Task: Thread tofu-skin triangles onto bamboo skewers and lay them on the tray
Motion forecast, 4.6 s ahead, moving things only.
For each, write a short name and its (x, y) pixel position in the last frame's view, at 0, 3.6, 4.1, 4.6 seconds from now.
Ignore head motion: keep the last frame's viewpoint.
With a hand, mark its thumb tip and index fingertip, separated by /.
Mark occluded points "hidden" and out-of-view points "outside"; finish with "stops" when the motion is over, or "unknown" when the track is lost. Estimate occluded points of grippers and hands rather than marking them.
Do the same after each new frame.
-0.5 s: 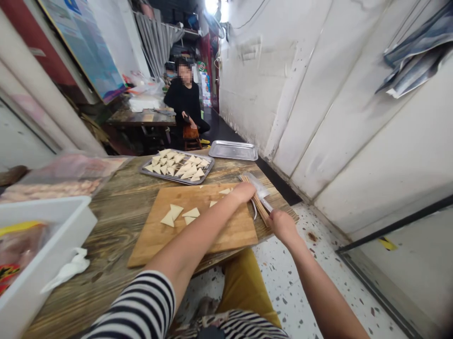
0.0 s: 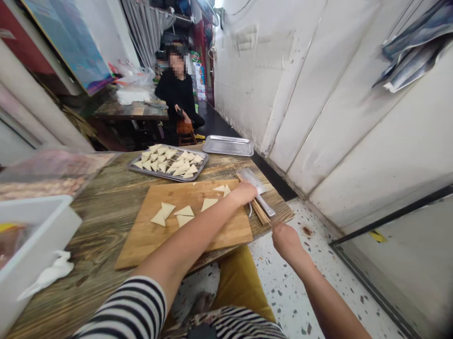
bundle of bamboo skewers: (255, 203) (252, 194) (244, 193) (237, 192)
left hand: (251, 194)/(252, 199) (250, 178)/(254, 190) unknown
right hand: (282, 234)/(276, 233) (263, 202)/(260, 202) (278, 236)/(275, 239) (270, 212)/(270, 213)

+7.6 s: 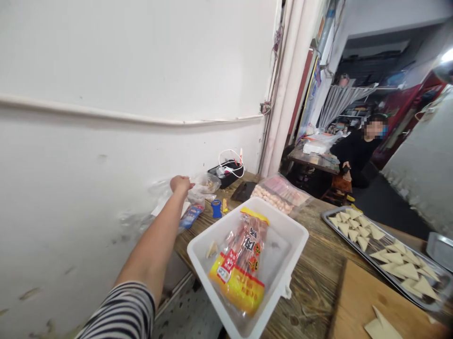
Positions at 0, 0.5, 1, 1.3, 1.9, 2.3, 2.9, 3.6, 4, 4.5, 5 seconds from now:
left hand: (193, 174)/(192, 175) (208, 191)/(207, 191) (234, 200)/(230, 194) outside outside outside outside outside outside outside outside

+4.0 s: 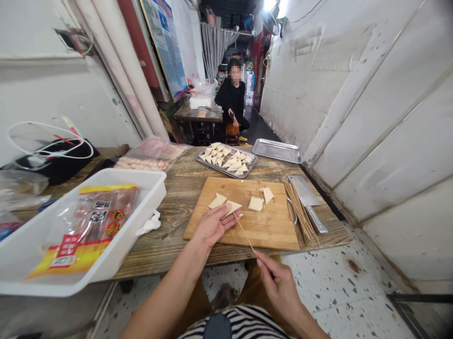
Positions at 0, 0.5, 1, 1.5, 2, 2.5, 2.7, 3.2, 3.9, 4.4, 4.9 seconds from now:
bamboo skewer: (245, 234) (247, 234) (247, 236) (249, 235) (259, 216) (280, 213) (280, 214) (278, 216) (253, 225) stops
tofu-skin triangle: (233, 207) (236, 207) (239, 210) (243, 211) (263, 228) (286, 233) (286, 234) (283, 238) (261, 245) (262, 245) (259, 244)
tofu-skin triangle: (258, 202) (258, 202) (258, 202) (258, 202) (258, 202) (258, 201) (257, 200) (258, 194) (244, 197) (246, 201) (246, 201)
left hand: (231, 207)/(230, 206) (232, 205)/(235, 203) (235, 207)/(236, 206) (239, 208)/(240, 206) (264, 223)/(265, 226) unknown
right hand: (260, 264)/(252, 252) (260, 262)/(252, 251) (259, 266)/(250, 254) (259, 261)/(251, 254) (266, 247)/(258, 245) (288, 244)/(283, 246) (289, 245)/(283, 246) (285, 250)/(278, 252) (266, 256)/(258, 256) (266, 255)/(259, 257) (263, 254)/(255, 256)

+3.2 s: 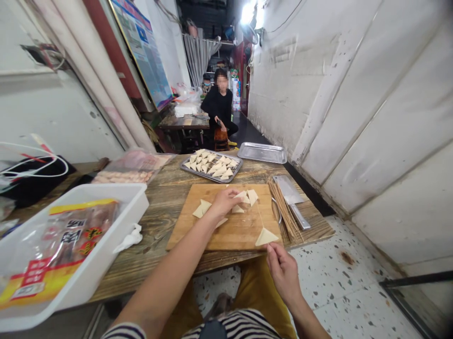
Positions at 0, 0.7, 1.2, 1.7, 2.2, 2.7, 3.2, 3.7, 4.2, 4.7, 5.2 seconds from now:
bamboo skewer: (260, 217) (237, 228) (237, 228) (236, 230) (235, 229) (242, 227) (262, 223) (249, 230) (243, 230) (235, 236) (236, 235)
tofu-skin triangle: (266, 237) (245, 247) (245, 247) (242, 246) (240, 243) (244, 234) (264, 233) (252, 241) (248, 247) (242, 254) (243, 253)
tofu-skin triangle: (243, 197) (227, 201) (230, 204) (229, 205) (230, 207) (243, 221) (261, 220) (248, 228) (243, 232) (237, 239) (238, 238)
tofu-skin triangle: (222, 221) (222, 221) (222, 221) (222, 221) (222, 221) (222, 221) (220, 221) (219, 222) (226, 209) (224, 206) (225, 206)
left hand: (244, 200)/(244, 197) (222, 203)/(224, 200) (226, 207)/(227, 203) (224, 202)/(226, 203) (227, 205)/(228, 205) (241, 217)/(241, 219) (221, 220)/(216, 216) (218, 225)/(223, 219) (227, 211)/(223, 205) (220, 207)/(219, 204) (222, 209)/(221, 205)
right hand: (268, 249)/(262, 251) (249, 257)/(243, 258) (249, 257)/(243, 259) (246, 256)/(239, 258) (244, 253)/(237, 254) (247, 244)/(243, 250) (267, 242)/(262, 244) (257, 252)/(252, 255) (252, 257)/(246, 259) (247, 264)/(240, 265) (248, 263)/(241, 264)

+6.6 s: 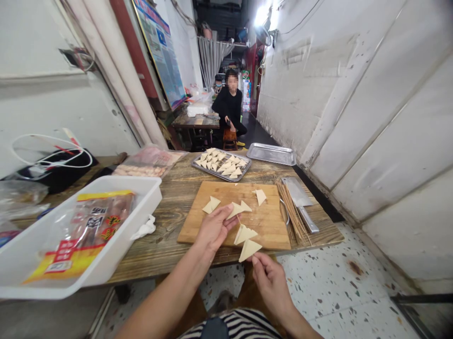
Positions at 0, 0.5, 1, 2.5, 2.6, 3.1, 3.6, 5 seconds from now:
bamboo skewer: (243, 232) (243, 230) (240, 225) (235, 220) (235, 221) (236, 174) (222, 157) hidden
tofu-skin triangle: (248, 249) (247, 246) (244, 239) (239, 226) (238, 227) (239, 176) (225, 158) hidden
tofu-skin triangle: (244, 234) (243, 231) (240, 225) (230, 212) (230, 213) (231, 170) hidden hidden
tofu-skin triangle: (236, 209) (236, 210) (234, 209) (224, 201) (224, 202) (222, 165) hidden hidden
left hand: (232, 208)/(232, 207) (233, 208)/(233, 208) (230, 207)/(229, 206) (238, 220)/(238, 220) (238, 220)/(237, 220) (211, 221)/(210, 213) (208, 225)/(208, 217) (205, 208)/(204, 205)
right hand: (253, 258)/(245, 259) (252, 255)/(245, 261) (249, 250)/(244, 250) (247, 245)/(241, 245) (246, 245)/(240, 246) (250, 185)/(249, 189) (227, 161)/(230, 160) (296, 214)/(298, 220)

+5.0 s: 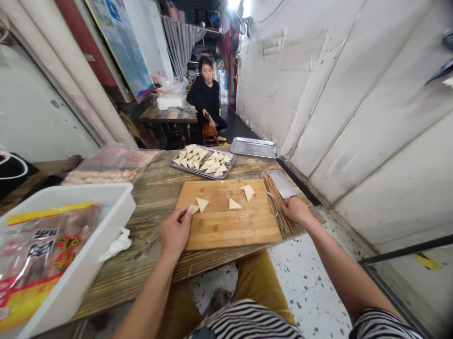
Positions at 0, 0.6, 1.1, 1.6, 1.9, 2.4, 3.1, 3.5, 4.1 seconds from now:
bamboo skewer: hidden (270, 178) (218, 242) (219, 241) (221, 242) (219, 241) (215, 243) (216, 245) (219, 243)
tofu-skin triangle: (193, 209) (201, 212) (196, 215) (197, 214) (200, 215) (204, 214) (199, 217) (201, 220) (210, 225)
left hand: (191, 211)/(190, 207) (200, 215)/(198, 211) (193, 214)/(196, 212) (195, 213)/(198, 211) (197, 214)/(201, 212) (200, 215)/(202, 213) (195, 216)/(198, 212) (197, 219)/(199, 216) (206, 223)/(209, 222)
right hand: (283, 205)/(285, 210) (278, 203)/(276, 203) (237, 264)/(226, 254) (238, 265)/(228, 256) (238, 266)/(228, 256) (236, 267)/(224, 257) (231, 270)/(220, 259) (232, 271)/(221, 259) (233, 268)/(224, 257)

